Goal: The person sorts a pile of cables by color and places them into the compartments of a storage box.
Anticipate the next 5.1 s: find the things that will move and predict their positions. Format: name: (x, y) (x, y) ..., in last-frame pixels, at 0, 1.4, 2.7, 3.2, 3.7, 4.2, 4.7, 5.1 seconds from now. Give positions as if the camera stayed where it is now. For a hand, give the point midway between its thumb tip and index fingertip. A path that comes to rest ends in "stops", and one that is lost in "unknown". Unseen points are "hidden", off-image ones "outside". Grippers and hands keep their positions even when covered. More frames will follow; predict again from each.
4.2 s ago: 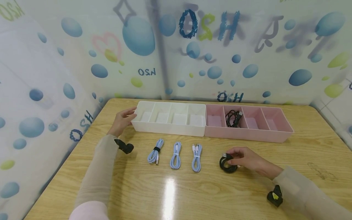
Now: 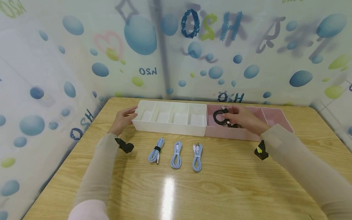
coiled black cable: (222, 117) (218, 114) (216, 114) (215, 114) (214, 114) stops
right hand: (220, 114) (216, 112) (214, 110) (214, 110) (212, 109) stops

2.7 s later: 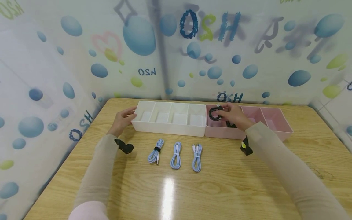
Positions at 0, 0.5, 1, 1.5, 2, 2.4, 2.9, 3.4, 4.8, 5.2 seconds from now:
coiled black cable: (216, 114) (214, 114) (213, 114) (212, 114) (212, 114) (211, 114) (211, 113) (211, 114) (210, 116) (209, 117)

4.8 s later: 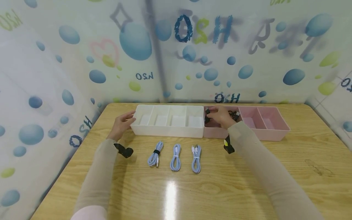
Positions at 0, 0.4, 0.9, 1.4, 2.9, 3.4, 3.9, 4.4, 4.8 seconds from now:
right hand: (206, 112) (205, 113) (205, 113) (204, 113) (199, 121) (196, 128) (194, 137) (195, 142) (195, 143)

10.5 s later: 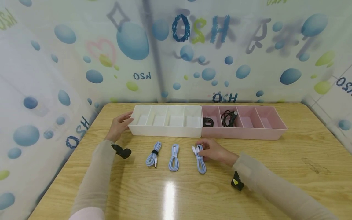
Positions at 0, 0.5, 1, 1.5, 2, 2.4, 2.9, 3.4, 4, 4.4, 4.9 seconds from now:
bundled light blue cable: (200, 159) (202, 159) (203, 160) (202, 160) (200, 156) (197, 154) (194, 147) (193, 141) (193, 127) (193, 124) (192, 119)
right hand: (194, 149) (196, 149) (196, 150) (195, 149) (194, 146) (191, 143) (188, 136) (187, 130) (188, 117) (187, 114) (187, 109)

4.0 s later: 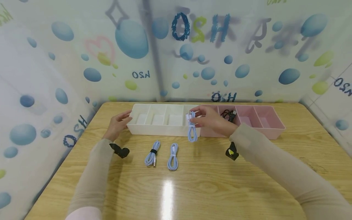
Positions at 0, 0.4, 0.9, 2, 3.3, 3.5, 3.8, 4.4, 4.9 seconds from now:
bundled light blue cable: (192, 126) (192, 123) (191, 119) (190, 114) (190, 111) (190, 112) (189, 113) (188, 114) (187, 116)
right hand: (187, 116) (186, 113) (187, 109) (186, 104) (188, 102) (188, 103) (187, 104) (186, 106) (183, 107)

